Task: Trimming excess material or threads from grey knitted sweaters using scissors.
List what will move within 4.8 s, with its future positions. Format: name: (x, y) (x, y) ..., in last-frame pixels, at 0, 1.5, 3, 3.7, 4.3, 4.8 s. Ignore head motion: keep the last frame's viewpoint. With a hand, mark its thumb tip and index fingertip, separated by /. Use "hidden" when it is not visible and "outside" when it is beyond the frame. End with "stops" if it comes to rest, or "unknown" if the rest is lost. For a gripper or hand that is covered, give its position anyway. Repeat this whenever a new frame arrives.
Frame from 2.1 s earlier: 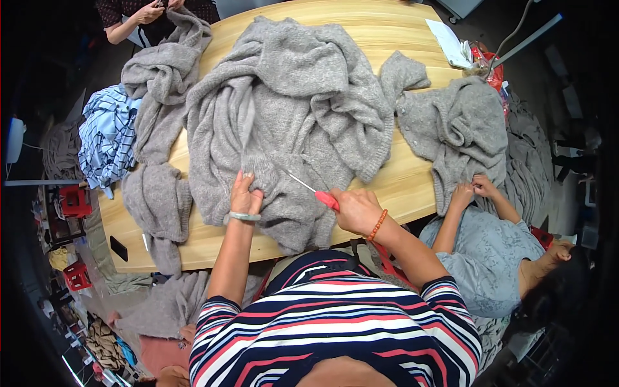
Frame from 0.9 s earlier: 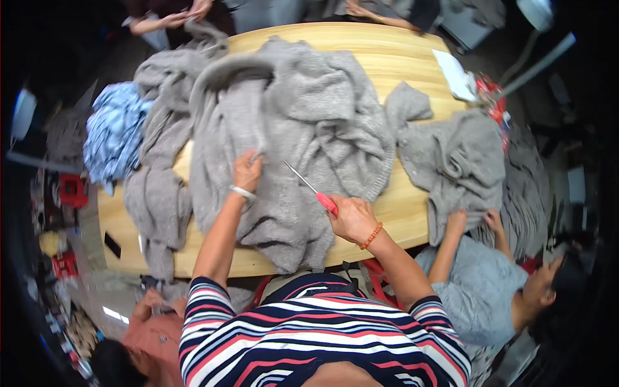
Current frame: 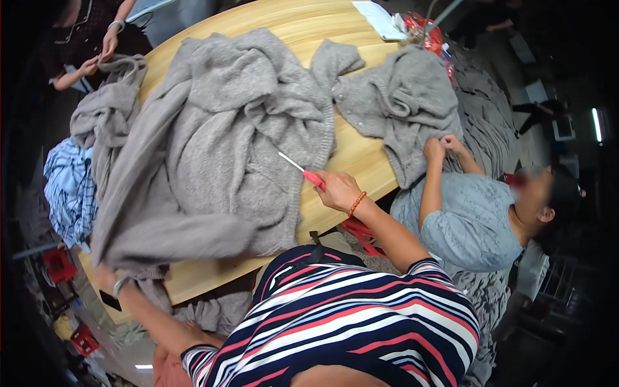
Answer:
red-handled scissors: (308, 174) (315, 144) (304, 206) (286, 202) (325, 203) (346, 191)
grey knitted sweater: (218, 155) (244, 104) (237, 139) (237, 127) (237, 136) (242, 130)
left hand: (102, 259)/(101, 259) (151, 154)/(150, 149) (262, 192)/(252, 168) (244, 177)/(231, 158) (272, 192)/(269, 181) (209, 215)/(202, 204)
right hand: (318, 186)/(318, 181) (321, 154)/(320, 150) (312, 218)/(320, 212) (297, 213)/(305, 208) (332, 213)/(332, 205) (348, 202)/(352, 195)

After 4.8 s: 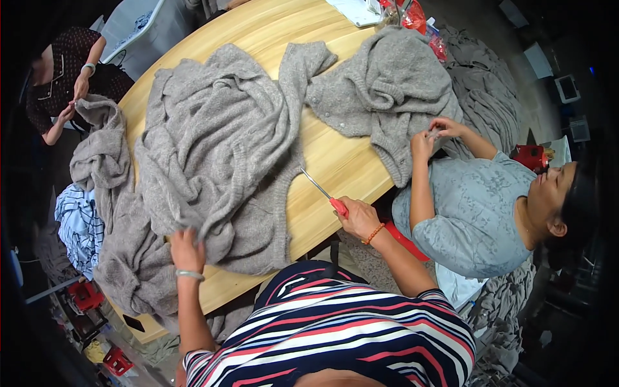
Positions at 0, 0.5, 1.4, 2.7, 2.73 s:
red-handled scissors: (333, 201) (314, 193) (303, 173) (284, 164) (285, 162)
grey knitted sweater: (221, 155) (221, 147) (223, 144) stops
left hand: (203, 242)/(194, 233) (253, 157)/(249, 153) (236, 139)/(223, 133) (236, 137)/(235, 138) (235, 137)/(234, 138)
right hand: (336, 213)/(341, 204) (325, 202)/(329, 198) (313, 182)/(316, 177) (295, 173)/(301, 171) (295, 174)/(302, 172)

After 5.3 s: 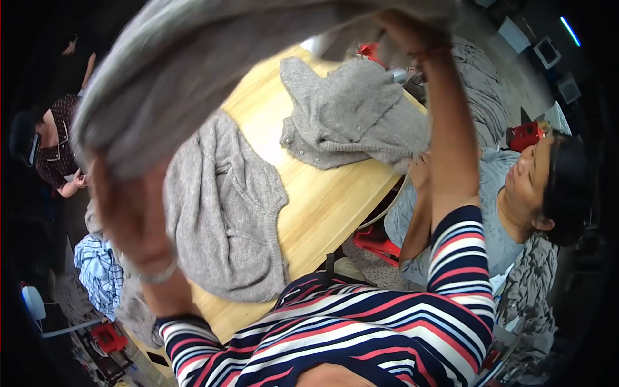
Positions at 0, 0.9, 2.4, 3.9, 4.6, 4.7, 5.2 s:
red-handled scissors: hidden (334, 127) (275, 261) (274, 214) (290, 209) (296, 213) (273, 292)
grey knitted sweater: (213, 53) (322, 88) (221, 134) stops
grey knitted sweater: (227, 208) (227, 208) (199, 223) (205, 206) (207, 217) (204, 220) (219, 229)
left hand: (91, 175)/(96, 124) (229, 67)/(238, 63) (238, 240)/(234, 232) (232, 180)/(217, 173) (230, 193)/(223, 189) (250, 239)/(241, 234) (238, 294)/(237, 294)
right hand: (366, 8)/outside (330, 143)/(335, 130) (286, 267)/(282, 258) (281, 222)/(278, 212) (295, 222)/(293, 211) (300, 223)/(299, 211) (285, 286)/(276, 282)

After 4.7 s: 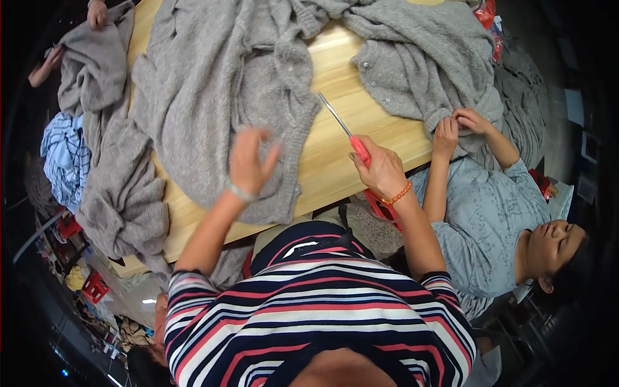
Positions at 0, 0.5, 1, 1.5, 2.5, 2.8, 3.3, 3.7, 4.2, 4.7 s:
red-handled scissors: (354, 141) (272, 215) (300, 163) (364, 140) (270, 213) (324, 172) (347, 169) (331, 184) (333, 174) (311, 154)
grey knitted sweater: (222, 102) (229, 115) (204, 134) (233, 116) (175, 134) (217, 112) (226, 110) (223, 117) stops
left hand: (278, 147)/(268, 136) (223, 201)/(222, 199) (141, 150)/(134, 131) (225, 142)/(213, 122) (29, 194)/(25, 182) (228, 71)/(218, 60) (291, 135)/(283, 110) (276, 155)/(272, 133) (279, 157)/(280, 143) (277, 123)/(268, 98)
right hand: (354, 156)/(358, 140) (289, 212)/(281, 205) (300, 184)/(287, 172) (359, 157)/(356, 147) (286, 220)/(277, 213) (329, 190)/(326, 179) (347, 184)/(357, 178) (341, 195)/(348, 190) (341, 187)/(348, 181) (318, 166)/(327, 160)

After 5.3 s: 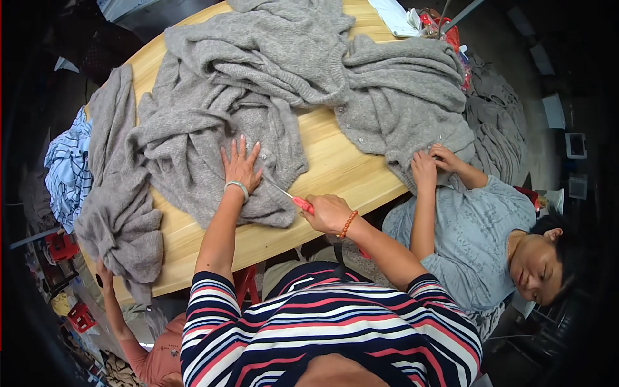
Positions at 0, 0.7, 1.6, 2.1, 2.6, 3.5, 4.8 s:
red-handled scissors: (296, 200) (321, 204) (318, 206) (258, 191) (314, 188) (389, 183) (303, 213)
grey knitted sweater: (218, 155) (214, 125) (202, 141) (74, 205) (325, 145) (326, 163) (326, 163)
grey knitted sweater: (263, 56) (263, 56) (263, 56) (263, 56) (263, 56) (277, 52) (215, 120)
left hand: (258, 171)/(258, 144) (283, 149)/(283, 149) (162, 117)/(166, 92) unknown
right hand: (305, 213)/(311, 209) (328, 219)/(331, 215) (321, 221)/(328, 215) (267, 208)/(274, 198) (332, 213)/(338, 198) (383, 191)/(388, 183) (303, 224)/(300, 214)

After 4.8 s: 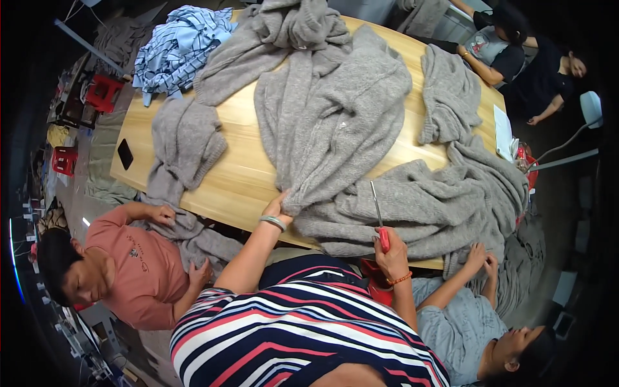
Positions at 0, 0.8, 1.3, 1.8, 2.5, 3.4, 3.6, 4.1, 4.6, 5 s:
red-handled scissors: (382, 230) (368, 229) (351, 233) (363, 213) (348, 227) (370, 228) (382, 223) (401, 216) (399, 228) (400, 221)
grey knitted sweater: (348, 116) (361, 114) (352, 115) (356, 112) (346, 121) (350, 113) (354, 114) (308, 90) (330, 90) (312, 102)
left hand: (286, 189)/(291, 187) (342, 181)/(347, 162) (315, 155)/(317, 153) (332, 143)/(325, 121) (322, 176)/(327, 157) (310, 189)/(310, 174) (327, 164)/(330, 156) (222, 155)/(226, 156) (313, 110)/(311, 98) (236, 106)/(237, 103)
right hand: (376, 238)/(380, 229) (369, 242)/(372, 232) (357, 246)/(362, 242) (364, 226)/(367, 216) (357, 237)/(361, 237) (368, 241)/(372, 235) (379, 235)/(384, 229) (394, 224)/(400, 220) (394, 238)/(399, 229) (395, 230)/(400, 221)

